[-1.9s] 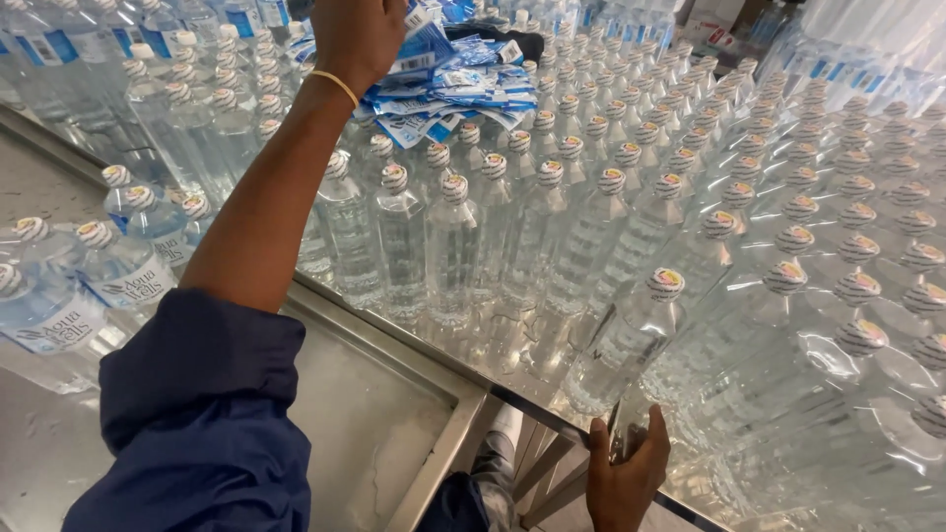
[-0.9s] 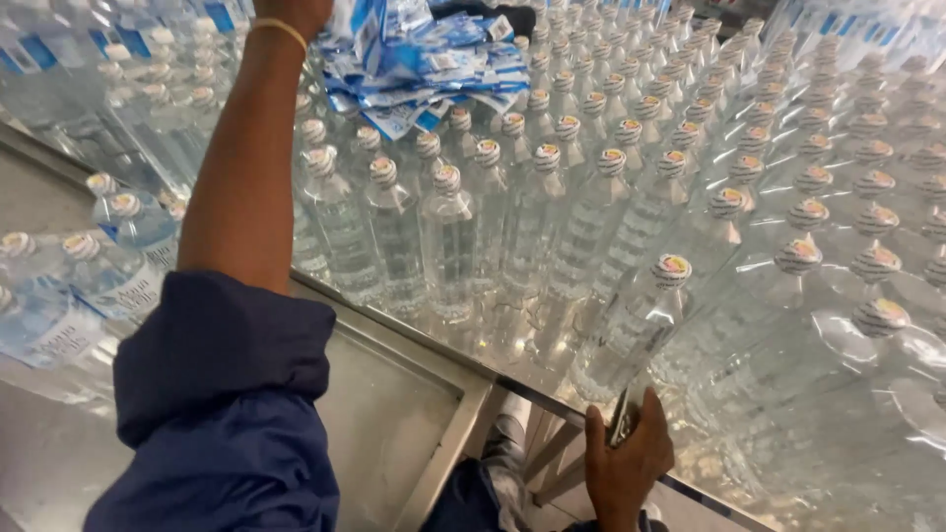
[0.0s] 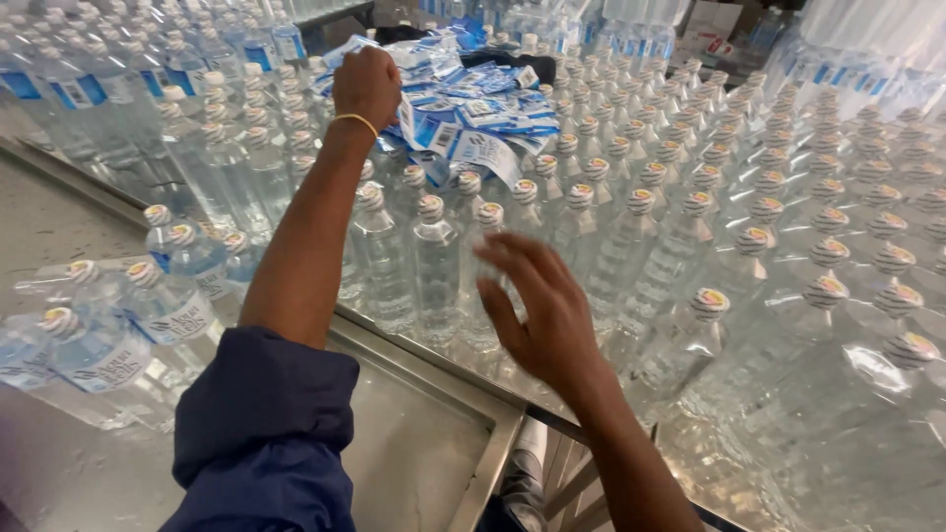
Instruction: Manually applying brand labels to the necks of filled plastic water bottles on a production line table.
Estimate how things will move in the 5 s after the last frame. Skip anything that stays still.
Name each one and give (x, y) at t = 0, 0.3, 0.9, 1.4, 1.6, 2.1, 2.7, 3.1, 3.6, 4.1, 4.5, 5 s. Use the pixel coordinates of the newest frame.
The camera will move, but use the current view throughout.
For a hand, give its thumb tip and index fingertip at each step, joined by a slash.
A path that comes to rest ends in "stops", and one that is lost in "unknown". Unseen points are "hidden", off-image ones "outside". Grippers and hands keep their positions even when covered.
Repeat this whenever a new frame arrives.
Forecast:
blue and white label sleeve: hidden hidden (291, 85) (481, 183) (623, 356) (752, 429) (758, 463) (756, 471) (766, 462) (780, 468) (778, 437) (774, 440)
left hand: (392, 77)/(396, 96) (391, 106)/(391, 108) (261, 46)/(275, 46) (491, 148)/(500, 132) (578, 272)/(585, 263) (749, 421)/(716, 423) (739, 451)/(724, 440) (742, 441)/(737, 436) (768, 425)/(752, 424) (776, 471)/(758, 447) (751, 441)/(773, 416) (744, 444)/(803, 403)
right hand: (486, 282)/(480, 251) (409, 172)/(425, 133) (444, 154)/(440, 161) (494, 197)/(502, 155) (658, 335)/(642, 341) (759, 484)/(770, 477) (767, 477)/(741, 468) (769, 484)/(743, 471) (772, 471)/(768, 479) (752, 452)/(785, 477) (749, 438)/(779, 458) (833, 481)/(788, 472)

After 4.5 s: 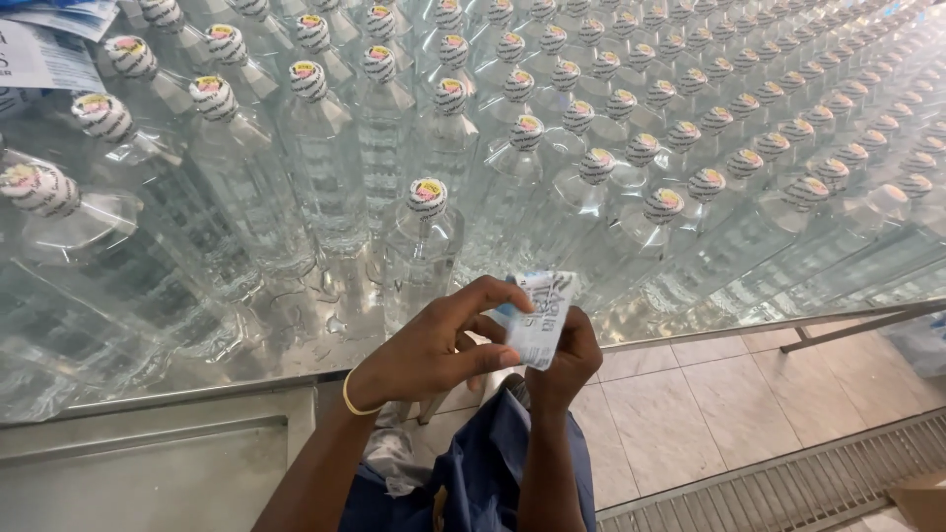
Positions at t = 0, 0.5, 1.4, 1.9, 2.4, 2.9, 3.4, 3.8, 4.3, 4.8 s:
blue and white label sleeve: (537, 316) (534, 327) (448, 172) (388, 216) (412, 213) (410, 208) (408, 210) (431, 206) (433, 210) (430, 220)
left hand: (518, 356)/(527, 314) (514, 349)/(545, 286) (445, 305)/(402, 171) (395, 266)/(341, 141) (407, 238)/(414, 178) (368, 191)/(388, 173) (363, 199)/(383, 165) (408, 248)/(390, 149) (411, 255)/(408, 177) (410, 263)/(409, 184)
right hand: (518, 316)/(543, 319) (584, 339)/(553, 339) (475, 184)/(482, 197) (402, 215)/(428, 220) (455, 242)/(422, 195) (449, 212)/(449, 185) (460, 214)/(463, 179) (470, 239)/(487, 145) (465, 247)/(467, 173) (465, 260)/(467, 178)

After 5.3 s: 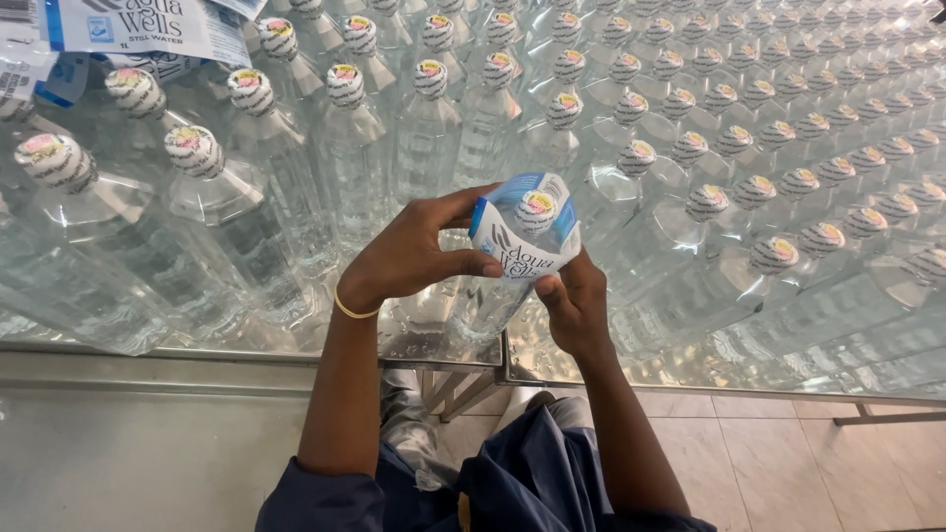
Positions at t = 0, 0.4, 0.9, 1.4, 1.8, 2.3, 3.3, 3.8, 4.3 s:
blue and white label sleeve: (525, 232) (525, 238) (523, 239) (522, 244) (522, 246) (521, 253) (524, 253) (517, 255) (512, 257)
left hand: (509, 278)/(513, 189) (508, 279)/(513, 192) (506, 282)/(513, 195) (507, 280)/(515, 196) (506, 285)/(516, 201) (504, 295)/(514, 204) (513, 298)/(520, 195) (503, 298)/(516, 208) (506, 299)/(512, 214)
right hand: (549, 283)/(549, 217) (533, 295)/(574, 225) (512, 304)/(571, 246) (584, 257)/(578, 203) (564, 264)/(530, 219) (532, 289)/(522, 234) (534, 289)/(593, 230) (524, 288)/(590, 227) (512, 297)/(581, 239)

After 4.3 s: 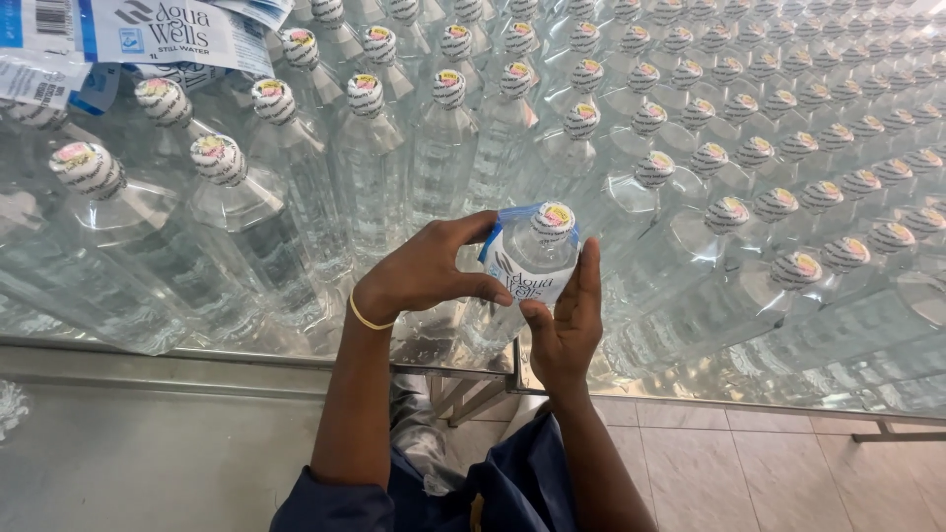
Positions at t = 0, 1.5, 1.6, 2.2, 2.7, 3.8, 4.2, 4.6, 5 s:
clear capped water bottle: (517, 287) (515, 286) (516, 287) (514, 285) (515, 284) (518, 289) (519, 294) (445, 316) outside
blue and white label sleeve: (528, 266) (526, 271) (526, 274) (518, 279) (519, 280) (521, 287) (519, 302) (438, 315) outside
left hand: (522, 308)/(529, 222) (525, 319)/(527, 220) (525, 318)/(526, 221) (523, 315)/(521, 224) (523, 320)/(520, 228) (520, 324)/(521, 235) (529, 340)/(482, 215) (462, 369)/(404, 285) outside
right hand: (527, 306)/(597, 248) (538, 304)/(554, 249) (538, 304)/(554, 249) (535, 306)/(551, 253) (533, 305)/(549, 254) (535, 311)/(545, 255) (490, 344)/(523, 294) (505, 362)/(523, 310) (503, 373)/(507, 330)

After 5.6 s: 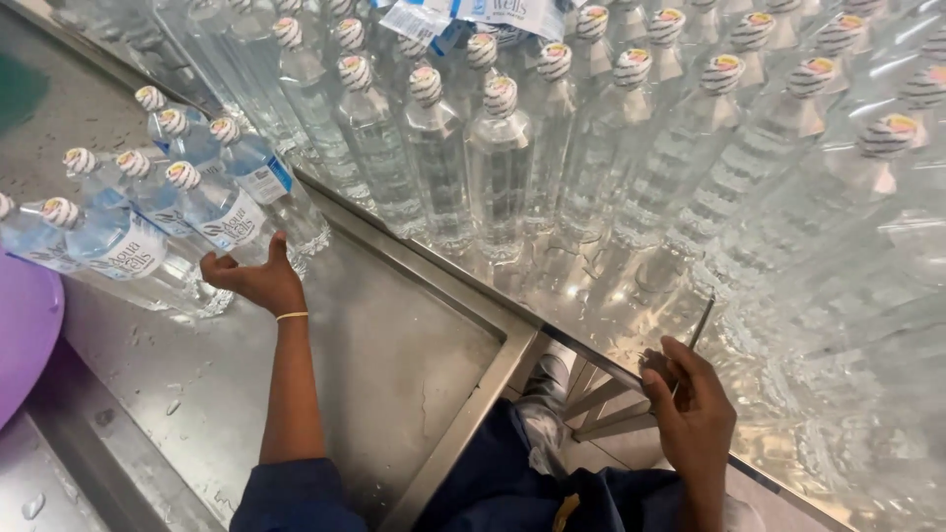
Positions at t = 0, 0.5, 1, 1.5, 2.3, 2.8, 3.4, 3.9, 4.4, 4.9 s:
blue and white label sleeve: (503, 10) (517, 9) (512, 16) outside outside outside (598, 115) (711, 375) (686, 375) (697, 378)
blue and white label sleeve: hidden hidden hidden hidden (551, 60) (507, 63) (518, 55) stops
clear capped water bottle: (757, 177) (757, 177) (757, 177) (757, 177) (757, 177) (757, 177) (757, 177) (757, 177) (749, 250) (713, 278)
left hand: (276, 228)/(209, 251) (499, 29)/outside outside outside (559, 4)/(558, 8) outside (555, 80)/(558, 82) (804, 278)/(794, 267) (858, 165)/(804, 158) (790, 228)/(754, 204)
right hand: (645, 376)/(665, 344) (641, 368)/(659, 344) (641, 369)/(661, 344) (636, 365)/(656, 342) (562, 113)/(605, 12) (546, 65)/(537, 65) (593, 169)/(591, 150) (720, 383)/(725, 372) (721, 390)/(727, 368) (730, 392)/(722, 379)

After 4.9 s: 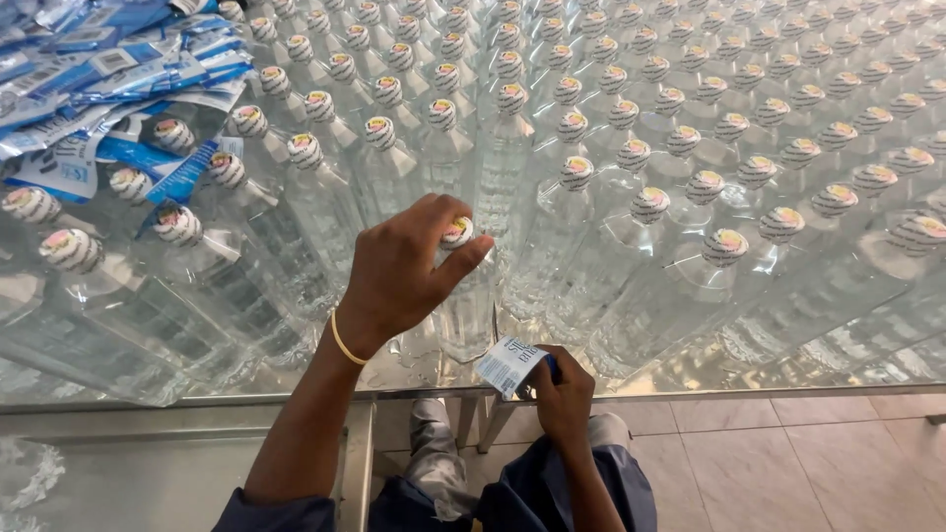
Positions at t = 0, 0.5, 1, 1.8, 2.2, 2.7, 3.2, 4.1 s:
blue and white label sleeve: (513, 365) (524, 379) (564, 357) (586, 379) (595, 379) (574, 397) (544, 367) (549, 376)
left hand: (487, 239)/(460, 228) (480, 295)/(461, 268) (552, 363)/(544, 360) (573, 387)/(567, 381) (586, 377)/(560, 386) (581, 378)/(537, 390) (515, 357)/(513, 352) (523, 372)/(536, 364)
right hand: (539, 361)/(531, 353) (552, 377)/(542, 360) (592, 388)/(632, 351) (581, 398)/(573, 379) (588, 391)/(574, 394) (602, 400)/(576, 411) (547, 380)/(540, 381) (585, 393)/(557, 356)

